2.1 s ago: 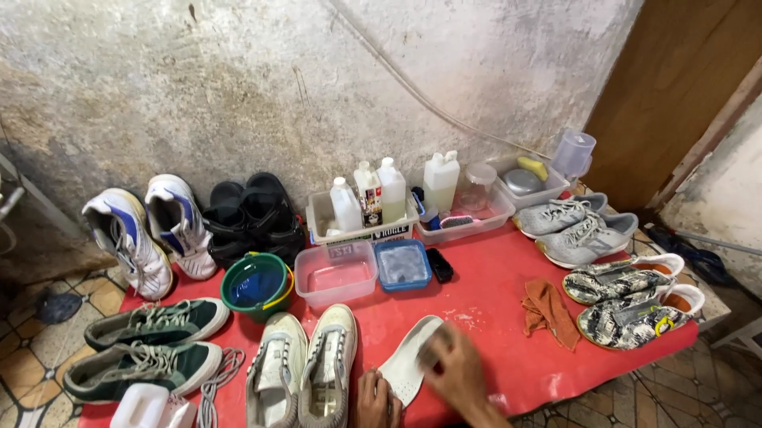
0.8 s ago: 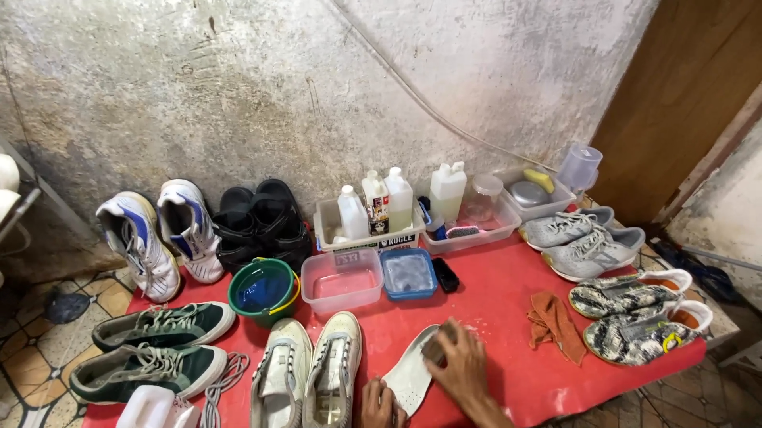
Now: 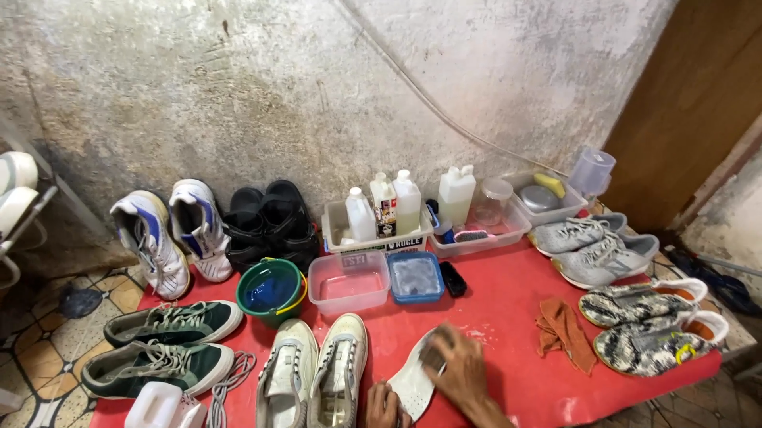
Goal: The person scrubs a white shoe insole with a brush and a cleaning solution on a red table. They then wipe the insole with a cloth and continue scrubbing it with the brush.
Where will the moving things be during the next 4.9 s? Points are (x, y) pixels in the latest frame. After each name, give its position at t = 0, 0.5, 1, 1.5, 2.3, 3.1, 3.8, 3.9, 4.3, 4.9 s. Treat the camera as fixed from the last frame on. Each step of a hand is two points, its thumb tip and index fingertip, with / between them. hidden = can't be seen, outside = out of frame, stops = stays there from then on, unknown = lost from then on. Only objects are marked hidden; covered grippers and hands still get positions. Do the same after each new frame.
wooden scrub brush: (436, 352) (431, 350) (432, 351) (436, 358) (442, 369) (447, 372) (446, 363) (432, 384) (454, 353) (446, 348)
right hand: (423, 375)/(426, 350) (421, 372)/(422, 353) (420, 374)/(423, 348) (425, 384)/(427, 358) (430, 391)/(435, 362) (432, 388)/(444, 360) (434, 386)/(439, 359) (429, 397)/(431, 370) (435, 373)/(444, 348) (432, 371)/(438, 350)

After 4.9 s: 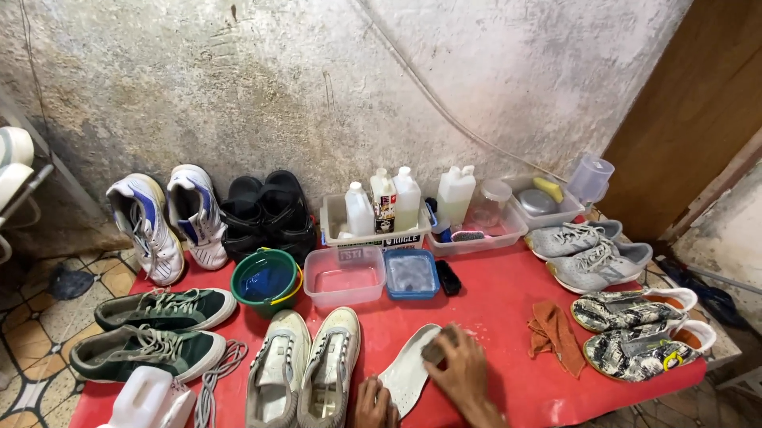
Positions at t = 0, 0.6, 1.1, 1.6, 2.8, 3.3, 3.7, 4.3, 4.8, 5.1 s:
wooden scrub brush: (439, 346) (429, 352) (438, 342) (425, 358) (432, 348) (418, 357) (434, 342) (427, 338) (430, 342) (442, 345)
right hand: (424, 367)/(431, 347) (416, 372)/(420, 349) (417, 363)/(428, 343) (413, 373)/(422, 353) (415, 368)/(426, 343) (411, 371)/(417, 345) (417, 366)/(427, 338) (412, 359)/(419, 336) (416, 361)/(422, 336) (426, 366)/(435, 341)

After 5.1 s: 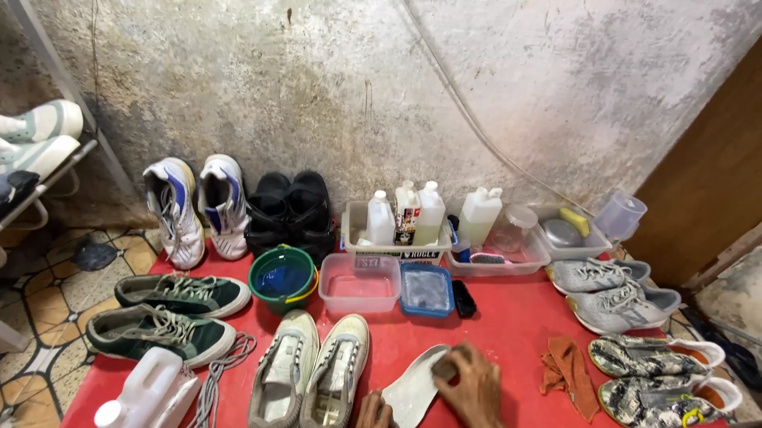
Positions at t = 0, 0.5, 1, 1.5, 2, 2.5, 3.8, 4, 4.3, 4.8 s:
wooden scrub brush: (449, 365) (428, 394) (427, 396) (439, 378) (444, 368) (430, 374) (423, 400) (433, 390) (426, 395) (442, 379)
left hand: (383, 417)/(387, 417) (379, 416)/(390, 411) (388, 425)/(386, 420) (401, 414)/(393, 405) (393, 425)/(390, 405) stops
right hand: (430, 384)/(442, 359) (422, 406)/(425, 379) (418, 411)/(424, 378) (423, 394)/(433, 367) (425, 390)/(435, 366) (417, 390)/(425, 366) (421, 414)/(422, 387) (424, 410)/(428, 380) (418, 412)/(422, 381) (422, 393)/(430, 373)

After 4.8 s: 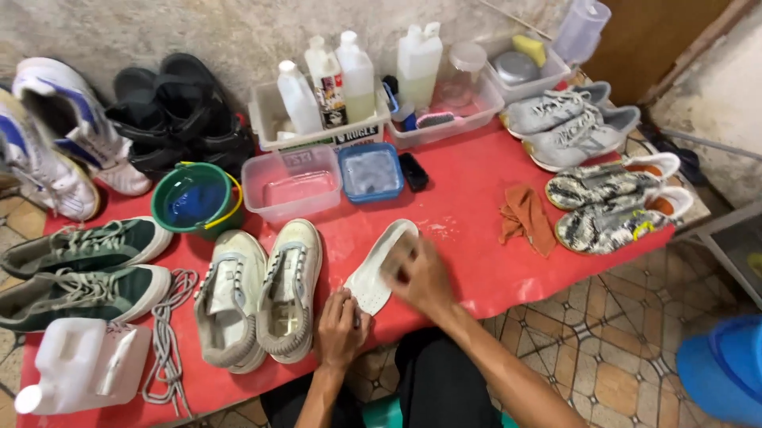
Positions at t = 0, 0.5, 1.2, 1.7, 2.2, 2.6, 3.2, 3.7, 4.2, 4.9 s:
wooden scrub brush: (399, 258) (411, 242) (392, 283) (395, 276) (401, 251) (390, 261) (405, 232) (395, 255) (386, 261) (402, 241)
right hand: (382, 277)/(386, 256) (392, 265)/(398, 241) (390, 291)/(386, 268) (387, 292)/(388, 264) (387, 272)/(390, 260) (381, 270)/(385, 246) (387, 258)/(394, 235) (383, 270)/(389, 244) (378, 268)/(382, 247) (387, 258)/(392, 237)

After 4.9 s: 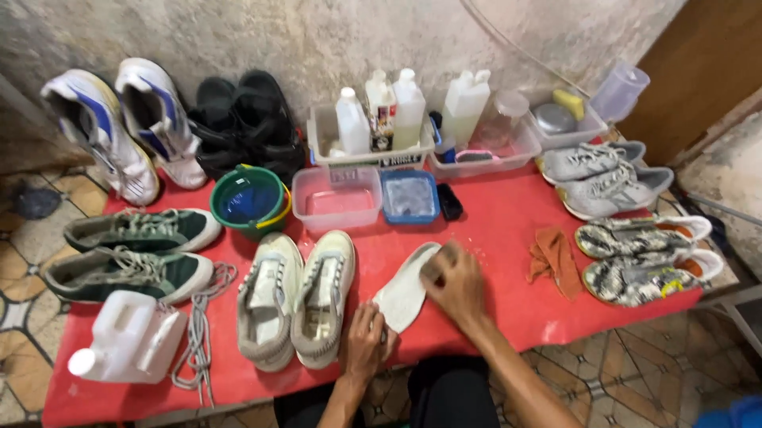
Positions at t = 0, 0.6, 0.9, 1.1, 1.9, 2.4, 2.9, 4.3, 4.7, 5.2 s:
wooden scrub brush: (437, 267) (424, 290) (410, 295) (427, 267) (417, 278) (408, 278) (426, 255) (491, 275) (485, 279) (485, 284)
right hand: (421, 281)/(427, 262) (414, 308)/(416, 283) (405, 307)/(407, 284) (411, 284)/(413, 271) (404, 292)/(405, 277) (394, 296)/(398, 275) (410, 272)/(413, 255) (474, 281)/(510, 261) (474, 283)/(498, 262) (514, 270)/(515, 263)

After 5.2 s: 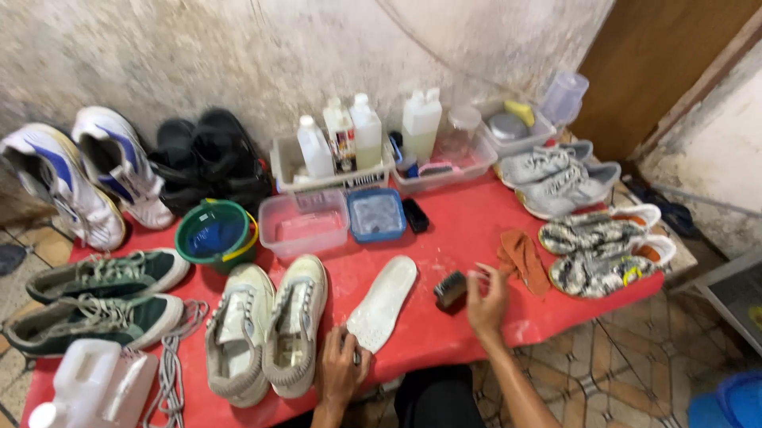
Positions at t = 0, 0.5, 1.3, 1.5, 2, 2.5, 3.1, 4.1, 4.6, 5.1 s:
orange cloth: (522, 259) (513, 257) (406, 278) (386, 311) (388, 303) (385, 321) (389, 331) (413, 299) (379, 325) (387, 303)
left hand: (359, 348)/(353, 347) (360, 347)/(355, 346) (359, 347)/(357, 343) (363, 346)/(359, 340) (366, 347)/(357, 339) (360, 343)/(353, 326) (403, 291)/(390, 308) (365, 341)/(362, 317) (379, 357)/(352, 312) (383, 360)/(352, 311)
right hand: (478, 273)/(480, 266) (516, 257)/(522, 267) (403, 297)/(388, 277) (392, 330)/(368, 314) (399, 315)/(363, 301) (404, 352)/(360, 341) (393, 353)/(385, 349) (433, 310)/(405, 280) (392, 340)/(368, 336) (381, 310)/(367, 310)

